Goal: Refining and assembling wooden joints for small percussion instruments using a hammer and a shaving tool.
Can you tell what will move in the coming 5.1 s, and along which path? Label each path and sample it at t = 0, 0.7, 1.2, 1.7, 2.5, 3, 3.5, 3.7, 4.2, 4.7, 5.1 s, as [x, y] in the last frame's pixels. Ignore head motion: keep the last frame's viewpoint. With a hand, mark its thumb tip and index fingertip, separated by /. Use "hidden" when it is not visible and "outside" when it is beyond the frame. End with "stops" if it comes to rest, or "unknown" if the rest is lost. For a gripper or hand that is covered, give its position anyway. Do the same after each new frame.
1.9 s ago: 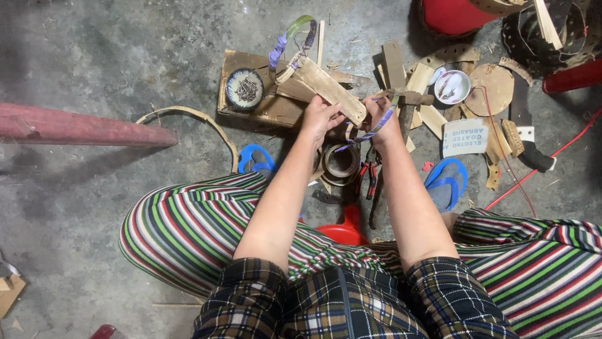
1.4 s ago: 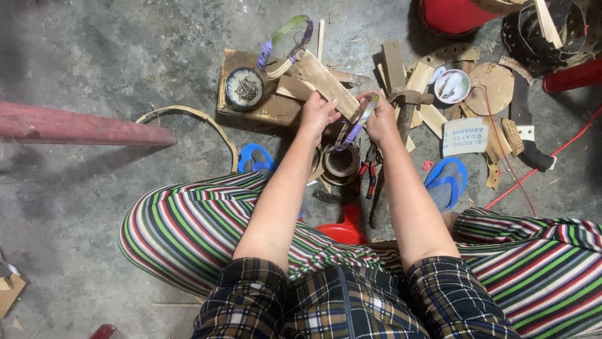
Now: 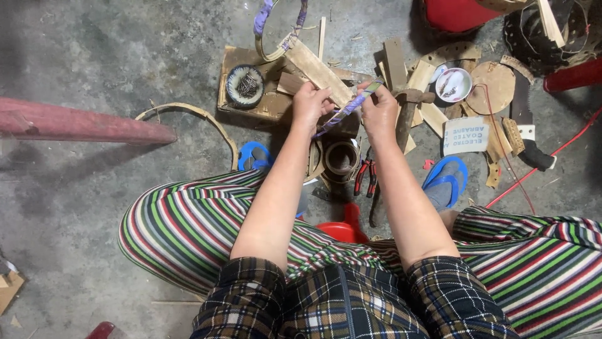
wooden slat with attached purple-wrapped hoop: [313, 69] [303, 64] [293, 59] [297, 52] [310, 54] [306, 51] [286, 78] [285, 89] [241, 92] [258, 113] [272, 108]
bamboo hoop with purple wrapping: [350, 108] [397, 68] [353, 94] stops
claw hammer with wooden handle: [405, 121] [405, 121] [405, 121] [405, 121] [405, 121] [405, 121] [407, 121] [409, 122] [401, 127] stops
left hand: [329, 88]/[322, 84] [319, 74]/[312, 73] [312, 62]/[301, 66] [323, 56]/[306, 60] [334, 59]/[326, 60] [336, 66]/[328, 64] [308, 70]/[309, 78] [304, 83]/[307, 92] [258, 81]/[258, 88] [273, 105]/[269, 107] [286, 103]/[283, 105]
right hand: [359, 89]/[358, 87] [391, 96]/[390, 96] [366, 109]/[376, 109] [349, 93]/[365, 56] [362, 80]/[378, 60] [403, 95]/[425, 88] [384, 144]/[402, 139] stops

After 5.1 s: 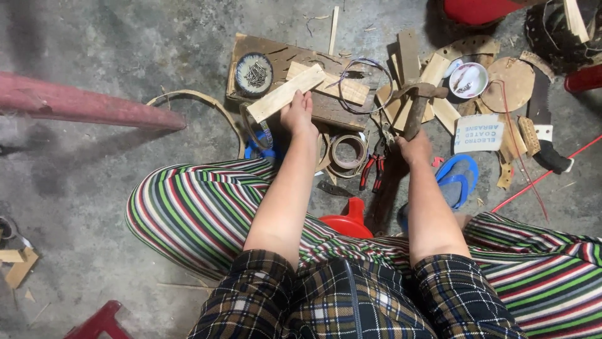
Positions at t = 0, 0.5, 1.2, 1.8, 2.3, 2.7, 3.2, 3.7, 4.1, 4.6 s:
claw hammer with wooden handle: [414, 121] [414, 119] [427, 94] [361, 106] [342, 107] [338, 106] [337, 108] [343, 103] [337, 103] [338, 89]
left hand: [296, 91]/[293, 93] [299, 90]/[298, 93] [321, 81]/[301, 64] [313, 95]/[301, 79] [312, 99]/[302, 73] [312, 102]/[303, 77] [309, 102]/[301, 78] [306, 99]/[299, 74] [302, 100]/[297, 75] [306, 96]/[295, 73]
right hand: [396, 138]/[413, 133] [396, 139]/[412, 134] [412, 102]/[416, 106] [356, 119]/[365, 114] [336, 120]/[349, 112] [336, 115]/[347, 110] [334, 119]/[348, 114] [336, 115]/[350, 111] [330, 114]/[345, 106] [330, 102]/[346, 96]

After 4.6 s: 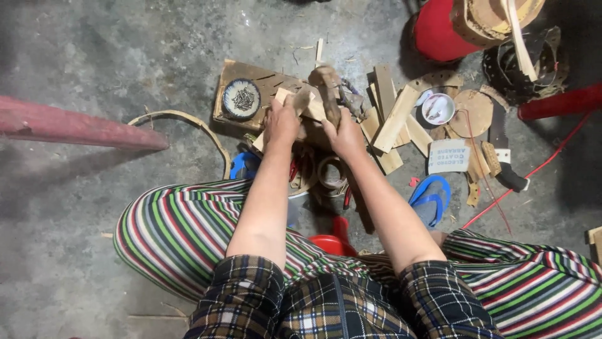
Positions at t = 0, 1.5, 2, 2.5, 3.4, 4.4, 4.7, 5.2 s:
wooden slat with attached purple-wrapped hoop: [280, 121] [360, 122] [379, 140] [367, 138] [396, 117] [408, 129] [399, 123] [340, 109]
claw hammer with wooden handle: [332, 111] [578, 120] outside hidden outside outside outside outside
left hand: [298, 115]/[287, 94] [367, 90]/[378, 109] [394, 116]/[398, 133] [392, 109]/[394, 126] [415, 88]/[418, 96] [426, 80]/[454, 90] [419, 80]/[450, 90] [359, 73]/[380, 58]
right hand: [322, 122]/[336, 117] [518, 95]/[516, 95] [547, 92]/[544, 93] outside outside outside outside outside

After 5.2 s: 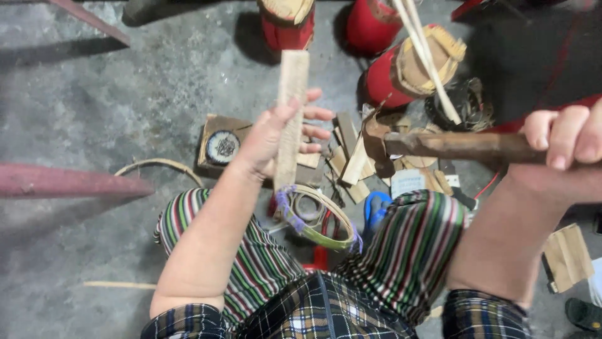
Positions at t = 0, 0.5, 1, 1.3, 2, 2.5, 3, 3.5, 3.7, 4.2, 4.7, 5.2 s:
wooden slat with attached purple-wrapped hoop: [290, 127] [174, 129] [158, 139] [159, 137] [175, 141] [181, 145] [217, 149] [250, 160] [255, 159] [257, 165] [270, 172] [267, 169]
claw hammer with wooden handle: [489, 146] [291, 89] [258, 100] [259, 99] [330, 120] [366, 159] [374, 116] [375, 170] [372, 164] stops
plain pale wooden slat: [307, 158] [307, 158] [307, 158] [307, 158] [307, 158] [307, 158] [307, 158] [307, 158] [307, 158] [269, 137] [270, 139] [295, 128]
left hand: [297, 100]/[316, 91] [170, 113]/[202, 89] [147, 127]/[182, 102] [153, 129]/[188, 104] [167, 131]/[200, 107] [176, 132]/[207, 109] [211, 127]/[235, 116] [248, 140]/[254, 140] [255, 137]/[258, 137] [260, 141]/[259, 145] [264, 151]/[259, 152] [260, 148]/[255, 150]
right hand: outside [296, 109]/[300, 101] [270, 115]/[276, 111] [268, 108]/[275, 103] [339, 95]/[357, 91] [397, 143]/[386, 149] [373, 135]/[383, 124] [359, 153]/[374, 138] [312, 145]/[309, 146] [302, 145]/[304, 147] [304, 149]/[301, 149] [305, 152]/[320, 144]

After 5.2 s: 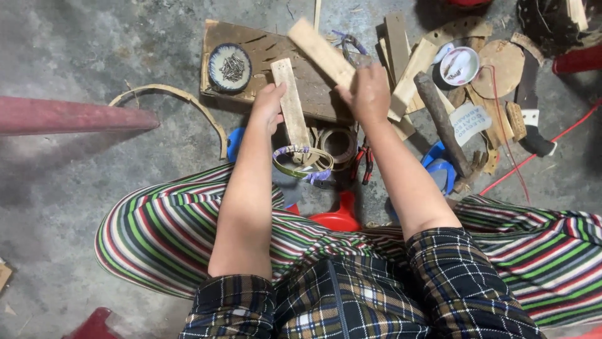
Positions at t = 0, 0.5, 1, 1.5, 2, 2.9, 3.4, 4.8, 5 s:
wooden slat with attached purple-wrapped hoop: [292, 109] [296, 109] [307, 106] [308, 109] [308, 112] [310, 108] [308, 105] [303, 109] [303, 109]
bamboo hoop with purple wrapping: [354, 53] [354, 53] [354, 28] [316, 68] [317, 58] [328, 56] [333, 60] [320, 73] [319, 73]
plain pale wooden slat: [328, 59] [392, 58] [395, 52] stops
left hand: [282, 81]/[277, 83] [293, 79]/[280, 81] [307, 85]/[308, 85] [313, 87]/[315, 90] [313, 90]/[309, 93] [312, 85]/[300, 76] [298, 54]/[307, 46] [292, 66]/[296, 58] [292, 64]/[297, 57]
right hand: [338, 88]/[358, 79] [372, 86]/[403, 76] [363, 69]/[362, 63] [356, 80]/[353, 78] [357, 74]/[357, 74] [364, 73]/[364, 71] [369, 77]/[358, 55] [326, 69]/[324, 66] [325, 66]/[325, 66]

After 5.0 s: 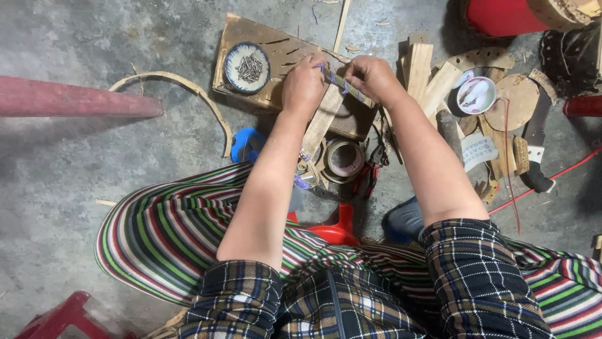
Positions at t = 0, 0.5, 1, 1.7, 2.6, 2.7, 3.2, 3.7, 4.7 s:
wooden slat with attached purple-wrapped hoop: [322, 120] [321, 120] [321, 120] [302, 123] [330, 58] [332, 53] [331, 57] [328, 62] [331, 48]
bamboo hoop with purple wrapping: [343, 85] [343, 85] [338, 87] [353, 86] [369, 103] [372, 99] [380, 96] [367, 102] [370, 88]
left hand: [318, 72]/[324, 65] [317, 75]/[322, 68] [316, 76]/[325, 66] [336, 83]/[325, 84] [351, 85]/[352, 84] [346, 90]/[345, 87] [338, 113]/[353, 92] [350, 113]/[352, 99] [333, 89]/[342, 76]
right hand: [350, 79]/[351, 79] [349, 81]/[352, 80] [348, 81]/[343, 74] [350, 92]/[353, 85] [351, 98]/[359, 99] [353, 94]/[362, 95] [372, 85]/[364, 102] [351, 95]/[356, 102] [361, 85]/[364, 87]

